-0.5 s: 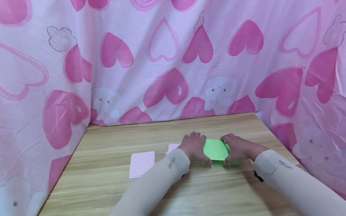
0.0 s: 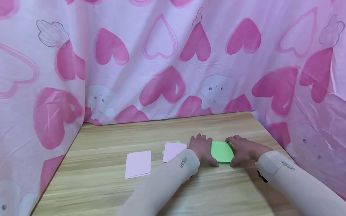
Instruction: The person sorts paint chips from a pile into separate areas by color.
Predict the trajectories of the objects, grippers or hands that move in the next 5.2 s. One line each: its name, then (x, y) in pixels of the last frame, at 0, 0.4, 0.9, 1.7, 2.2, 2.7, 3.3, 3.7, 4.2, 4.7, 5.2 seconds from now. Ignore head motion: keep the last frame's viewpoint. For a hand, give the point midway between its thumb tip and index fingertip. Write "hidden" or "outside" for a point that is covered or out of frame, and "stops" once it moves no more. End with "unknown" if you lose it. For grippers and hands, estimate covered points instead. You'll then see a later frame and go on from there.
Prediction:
left hand: (216, 154) (216, 156) (216, 156) (204, 145) (184, 140) (171, 148) (169, 154) (169, 155) (169, 153) stops
right hand: (230, 155) (230, 156) (230, 155) (214, 150) (192, 151) (183, 155) (182, 156) (183, 156) (182, 156) (182, 156) (181, 153)

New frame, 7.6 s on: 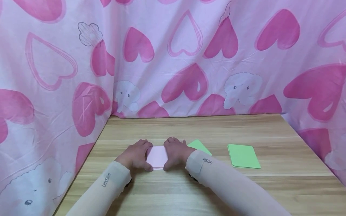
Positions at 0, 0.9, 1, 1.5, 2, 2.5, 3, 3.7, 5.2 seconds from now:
left hand: (152, 159) (170, 154) (174, 154) (190, 159) (193, 158) (194, 157) (193, 156) (194, 155) (197, 154)
right hand: (165, 159) (187, 148) (191, 149) (202, 155) (205, 154) (207, 155) (205, 155) (206, 154) (209, 153)

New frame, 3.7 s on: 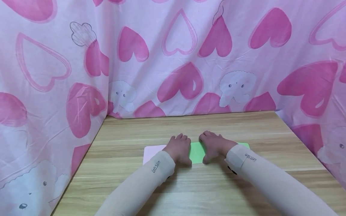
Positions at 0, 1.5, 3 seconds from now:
green paint chip: (197, 152) (199, 150) (244, 151)
left hand: (190, 153) (193, 152) (235, 154)
right hand: (202, 153) (205, 151) (247, 155)

